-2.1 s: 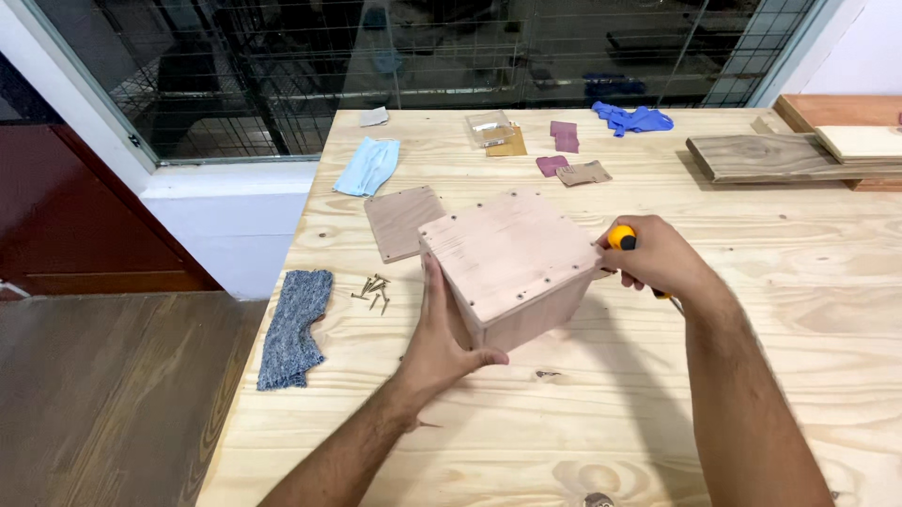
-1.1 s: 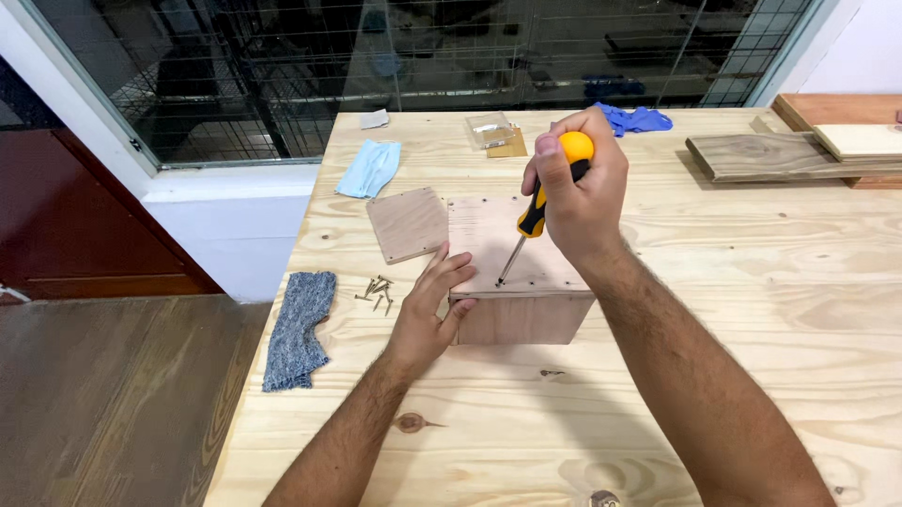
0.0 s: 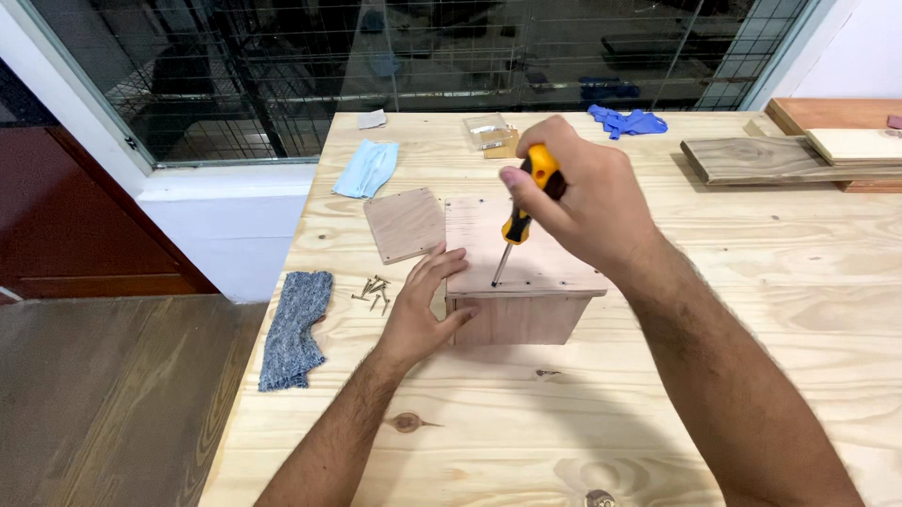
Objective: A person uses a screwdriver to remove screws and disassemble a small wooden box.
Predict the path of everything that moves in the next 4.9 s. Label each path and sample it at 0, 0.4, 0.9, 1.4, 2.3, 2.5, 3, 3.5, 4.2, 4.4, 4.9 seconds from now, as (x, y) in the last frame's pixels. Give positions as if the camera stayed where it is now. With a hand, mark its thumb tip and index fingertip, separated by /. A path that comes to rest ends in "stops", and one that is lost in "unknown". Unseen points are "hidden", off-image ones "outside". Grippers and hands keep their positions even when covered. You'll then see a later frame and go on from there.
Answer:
small wooden box: (519, 272) (516, 268) (519, 271) (519, 269) (492, 272) (493, 273) (500, 273) (497, 271) (524, 291) stops
yellow and black screwdriver: (521, 214) (635, 212) (609, 285) (618, 284) (576, 310) (595, 293) (674, 197) (574, 187) (564, 190) (550, 194) (565, 186)
left hand: (481, 310)/(468, 264) (433, 255)/(437, 237) (440, 230)/(447, 241) (447, 252)/(457, 260) (441, 228)/(434, 216) (441, 228)/(434, 217) (436, 310)/(461, 267) (490, 300)/(473, 276) (420, 233)/(417, 245) (543, 192)/(566, 171) (576, 200)/(567, 188)
right hand: (509, 175)/(525, 155) (625, 232)/(631, 224) (590, 279)/(582, 299) (612, 280)/(590, 281) (559, 324)/(557, 327) (594, 312)/(584, 293) (710, 152)/(742, 128) (568, 138)/(596, 79) (533, 150)/(574, 99) (524, 166)/(536, 111) (551, 156)/(553, 89)

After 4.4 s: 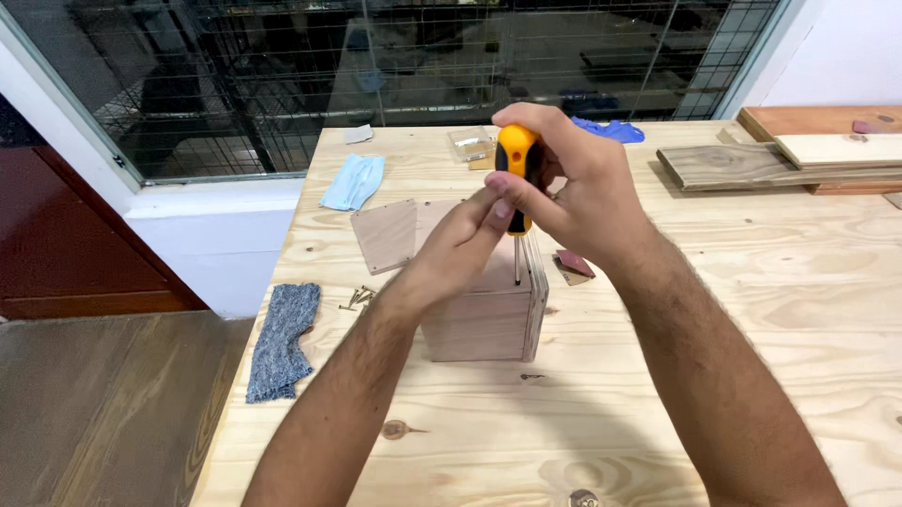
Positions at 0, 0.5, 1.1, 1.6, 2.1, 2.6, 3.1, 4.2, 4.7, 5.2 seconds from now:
yellow and black screwdriver: (517, 201) (531, 194) (531, 198) (529, 199) (532, 196) (534, 193) (531, 197) (536, 192) (502, 178) (468, 198)
left hand: (511, 200)/(535, 180) (543, 206)/(535, 196) (539, 209)/(535, 201) (560, 215)/(537, 189) (528, 195)/(548, 186) (546, 211)/(544, 189) (556, 219)/(521, 213) (532, 202)/(544, 187) (502, 195)/(514, 177) (476, 214)/(478, 193)
right hand: (491, 176)/(498, 125) (515, 166)/(513, 105) (549, 155)/(523, 123) (509, 163)/(542, 117) (548, 143)/(536, 109) (557, 147)/(543, 115) (497, 179)/(522, 114) (569, 143)/(527, 95) (497, 137)/(508, 66) (458, 164)/(456, 100)

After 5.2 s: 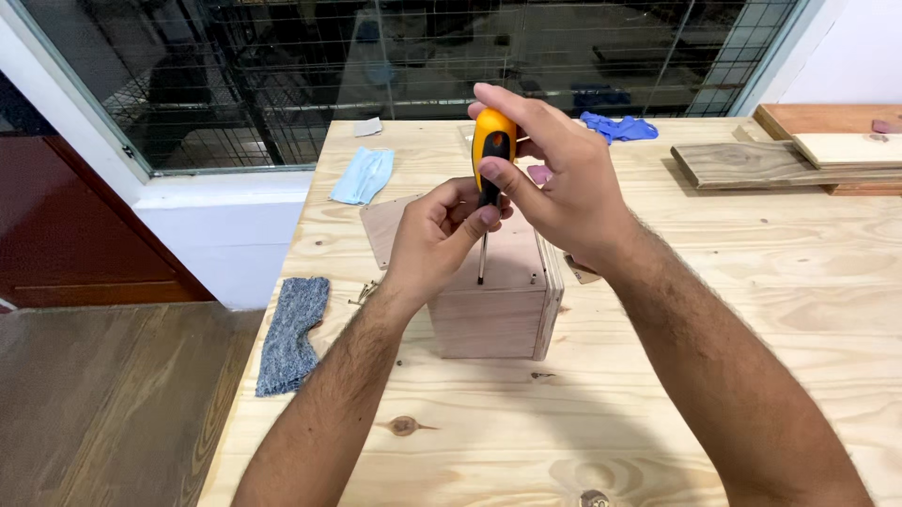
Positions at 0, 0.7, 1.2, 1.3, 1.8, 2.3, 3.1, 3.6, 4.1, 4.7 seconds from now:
yellow and black screwdriver: (489, 194) (480, 199) (481, 199) (481, 198) (471, 197) (482, 199) (482, 197) (473, 198) (480, 189) (478, 188)
left hand: (496, 211)/(497, 189) (491, 211)/(480, 212) (499, 211)/(501, 205) (502, 205)/(488, 217) (492, 210)/(471, 198) (507, 212)/(490, 182) (501, 211)/(465, 215) (503, 213)/(460, 205) (490, 200)/(491, 186) (490, 206)/(461, 215)
right hand: (482, 160)/(483, 93) (481, 162)/(453, 125) (505, 156)/(461, 114) (444, 171)/(467, 113) (444, 173)/(463, 111) (454, 163)/(471, 124) (464, 151)/(468, 116) (454, 155)/(456, 112) (463, 148)/(488, 115) (488, 161)/(455, 113)

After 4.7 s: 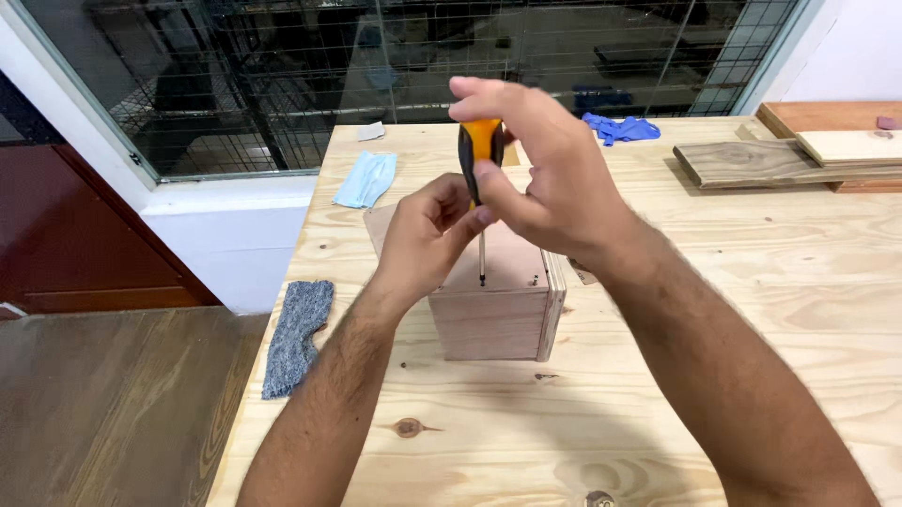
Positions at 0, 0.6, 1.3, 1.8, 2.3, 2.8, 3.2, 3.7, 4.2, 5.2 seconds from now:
yellow and black screwdriver: (481, 190) (482, 198) (465, 192) (479, 187) (469, 185) (436, 201) (435, 201) (421, 203) (427, 201) (432, 201)
left hand: (493, 208)/(464, 217) (502, 210)/(501, 161) (492, 209)/(480, 190) (492, 217)/(475, 197) (462, 198)/(480, 189) (438, 212)/(448, 203) (443, 213)/(448, 205) (416, 209)/(444, 181) (436, 216)/(445, 217) (458, 225)/(434, 204)
right hand: (489, 163)/(457, 117) (464, 152)/(454, 105) (431, 190)/(433, 104) (446, 171)/(439, 77) (440, 157)/(435, 77) (423, 167)/(415, 113) (427, 164)/(412, 117) (411, 170)/(377, 128) (451, 170)/(400, 125) (396, 176)/(403, 126)

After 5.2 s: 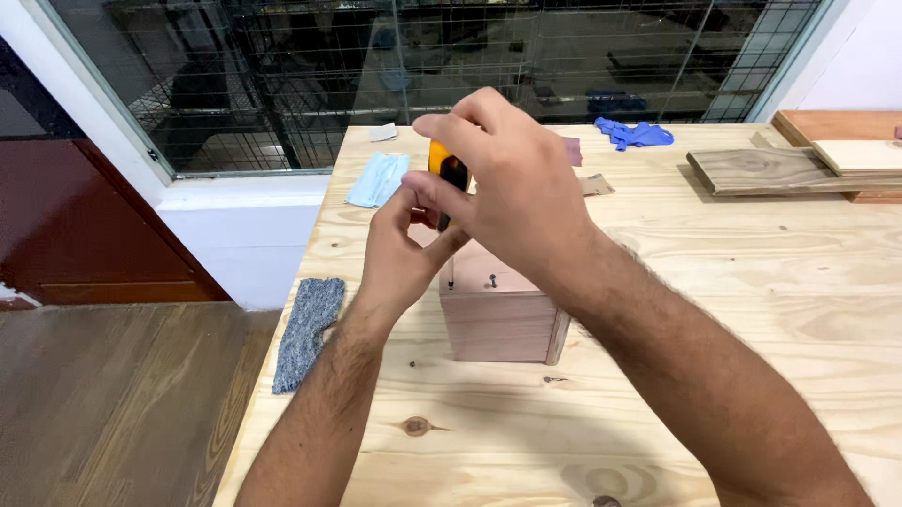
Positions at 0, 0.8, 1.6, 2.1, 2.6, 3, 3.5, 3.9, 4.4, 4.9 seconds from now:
yellow and black screwdriver: (448, 200) (434, 203) (442, 199) (427, 195) (431, 183) (638, 213) (598, 307) (575, 296) stops
left hand: (472, 225)/(449, 204) (463, 219)/(437, 191) (464, 221)/(436, 203) (459, 228)/(431, 200) (453, 228)/(456, 196) (455, 275)/(452, 285) (453, 284)/(457, 280) (406, 267)/(398, 271) (483, 294)/(482, 264) (494, 269)/(479, 279)
right hand: (414, 175)/(423, 126) (395, 176)/(422, 141) (411, 186)/(416, 126) (409, 198)/(400, 117) (417, 180)/(422, 100) (666, 151)/(689, 91) (583, 287)/(590, 270) (556, 301)/(570, 274) stops

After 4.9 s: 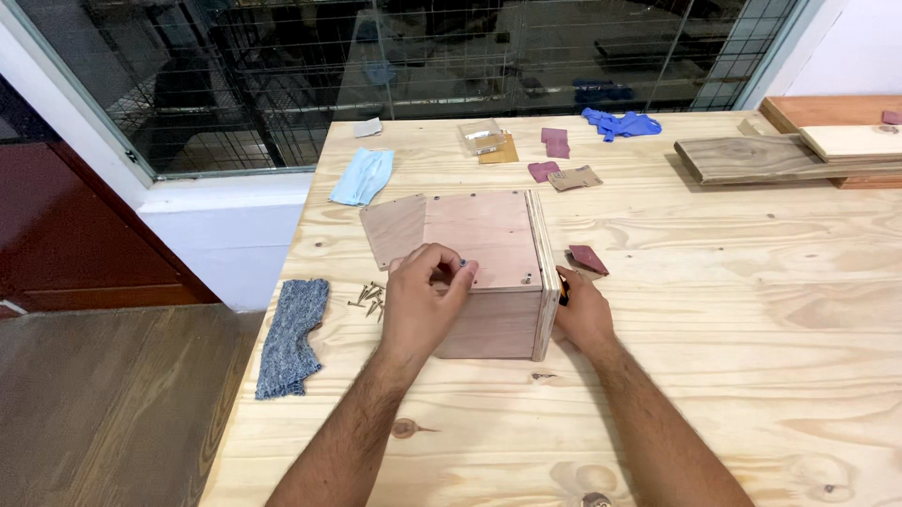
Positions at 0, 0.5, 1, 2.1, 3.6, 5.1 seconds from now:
small wooden box: (489, 275) (489, 275) (489, 275) (489, 275) (519, 270) (485, 276)
yellow and black screwdriver: (564, 292) (561, 289) (563, 290) (561, 291) (609, 289) (508, 197)
metal screw: (528, 277) (528, 277) (528, 277) (377, 290) hidden (386, 287)
left hand: (476, 266)/(461, 277) (383, 301)/(378, 301) (472, 260)/(480, 245) (379, 298)/(372, 298) (435, 242)/(437, 206) (496, 292)/(467, 266)
right hand: (543, 296)/(557, 267) (544, 295)/(556, 267) (543, 294)/(555, 268) (539, 296)/(553, 269) (571, 296)/(577, 252) (532, 157)/(535, 105)

